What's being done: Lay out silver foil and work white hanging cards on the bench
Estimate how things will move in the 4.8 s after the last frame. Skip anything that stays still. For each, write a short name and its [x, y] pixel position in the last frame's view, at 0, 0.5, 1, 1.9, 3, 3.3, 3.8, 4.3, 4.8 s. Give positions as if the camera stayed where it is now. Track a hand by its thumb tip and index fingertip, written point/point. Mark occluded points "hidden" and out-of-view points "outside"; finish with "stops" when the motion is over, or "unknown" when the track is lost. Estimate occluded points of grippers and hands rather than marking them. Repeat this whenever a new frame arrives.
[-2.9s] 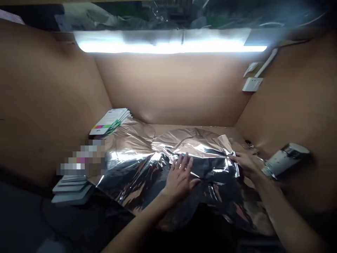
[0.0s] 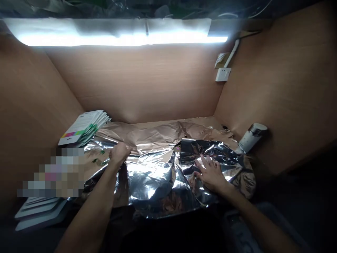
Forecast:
silver foil balloon: [171, 172] [163, 172] [171, 170] [143, 175] [151, 171] [152, 166] [149, 171] [156, 174] [163, 177]
right hand: [195, 172]/[196, 160] [192, 166]/[193, 152] [200, 156]/[202, 155] [174, 151]/[174, 150] [142, 222]/[137, 183] [157, 203]/[147, 195] [155, 205]/[146, 198] outside/[174, 219] [186, 224]/[181, 219]

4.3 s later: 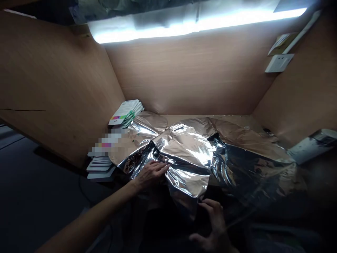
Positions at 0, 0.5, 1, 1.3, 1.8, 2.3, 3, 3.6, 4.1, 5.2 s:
silver foil balloon: [184, 162] [190, 166] [195, 169] [195, 170] [194, 165] [192, 181] [185, 160] [183, 167] [185, 163] [176, 151]
left hand: [165, 175]/[170, 167] [166, 168]/[164, 160] [170, 182]/[173, 167] [168, 187]/[175, 171] [174, 184]/[180, 173] [165, 185]/[172, 178] [165, 160]/[162, 165] [169, 183]/[175, 171] [163, 175]/[163, 177] [162, 149]/[156, 156]
right hand: [190, 235]/[201, 206] [211, 215]/[205, 209] [219, 212]/[215, 208] [220, 211]/[219, 207] [212, 220]/[208, 215] [212, 193]/[204, 181] [203, 163]/[205, 164] [196, 199]/[188, 189] [199, 167]/[197, 168] [192, 148]/[195, 151]

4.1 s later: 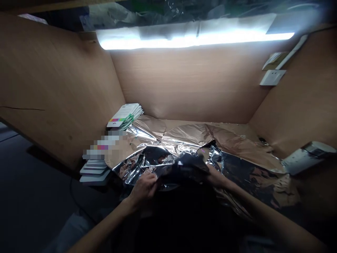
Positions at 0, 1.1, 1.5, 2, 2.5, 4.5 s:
silver foil balloon: [182, 169] [173, 157] [179, 155] [184, 168] [193, 183] hidden
left hand: [159, 181]/[158, 183] [158, 153]/[153, 160] [171, 151]/[169, 152] [180, 162]/[179, 162] [184, 168]/[183, 169] [109, 162]/[111, 156]
right hand: [195, 173]/[193, 175] [189, 154]/[192, 157] [190, 154]/[192, 156] [189, 163]/[187, 165] [198, 171]/[193, 169] unknown

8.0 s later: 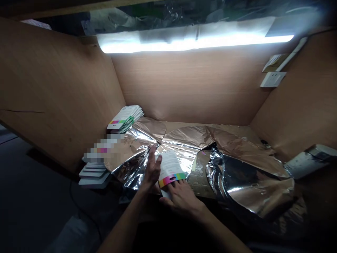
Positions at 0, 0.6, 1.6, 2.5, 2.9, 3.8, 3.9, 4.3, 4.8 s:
white hanging card packet with colored stripe: [170, 171] [173, 181] [169, 173] [167, 166] [163, 152] [168, 157] [171, 159] [173, 161] hidden
yellow sticker backing sheet: [196, 164] [196, 164] [196, 164] [196, 164] [192, 162] [191, 190] [186, 192] [191, 182] [178, 178]
pile of silver foil balloons: [150, 151] [150, 151] [150, 151] [150, 151] [154, 145] [154, 150] [155, 152] [155, 152] hidden
left hand: [164, 157]/[163, 149] [181, 173]/[180, 160] [166, 188]/[164, 193] [164, 192]/[166, 172] [161, 167]/[163, 161] [167, 174]/[169, 167] [175, 189]/[174, 169] [160, 190]/[175, 173] unknown
right hand: [161, 199]/[166, 182] [174, 219]/[169, 201] [176, 184]/[178, 181] [184, 178]/[188, 169] [187, 184]/[190, 169] [214, 218]/[209, 216] [190, 229]/[186, 215] [195, 207]/[193, 186] [187, 205]/[184, 183]

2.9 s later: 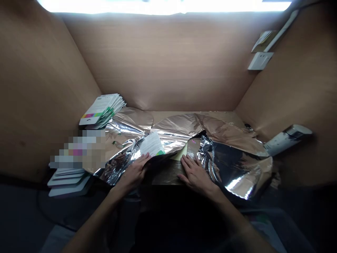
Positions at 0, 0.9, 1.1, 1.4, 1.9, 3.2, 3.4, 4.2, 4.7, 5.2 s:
white hanging card packet with colored stripe: [152, 146] [157, 151] [161, 152] [162, 154] hidden [177, 152] stops
yellow sticker backing sheet: [183, 153] [184, 181] [179, 184] [183, 173] [169, 172] [183, 190] stops
pile of silver foil balloons: [136, 144] [140, 146] [141, 147] [141, 147] hidden [140, 152] stops
left hand: [150, 163]/[152, 155] [158, 169]/[159, 160] [167, 182]/[165, 162] [151, 185]/[166, 166] unknown
right hand: [179, 176]/[181, 160] [206, 205]/[202, 204] [184, 221]/[180, 207] [188, 196]/[185, 177] [180, 196]/[176, 175] [200, 174]/[193, 172] [197, 172]/[194, 171] [187, 157]/[189, 160] [194, 167]/[195, 169] [191, 160]/[194, 163]

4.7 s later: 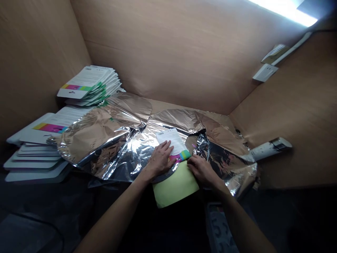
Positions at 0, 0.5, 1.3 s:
right hand: [189, 164]/[189, 165] [188, 157]/[190, 160] [178, 152]/[184, 147]

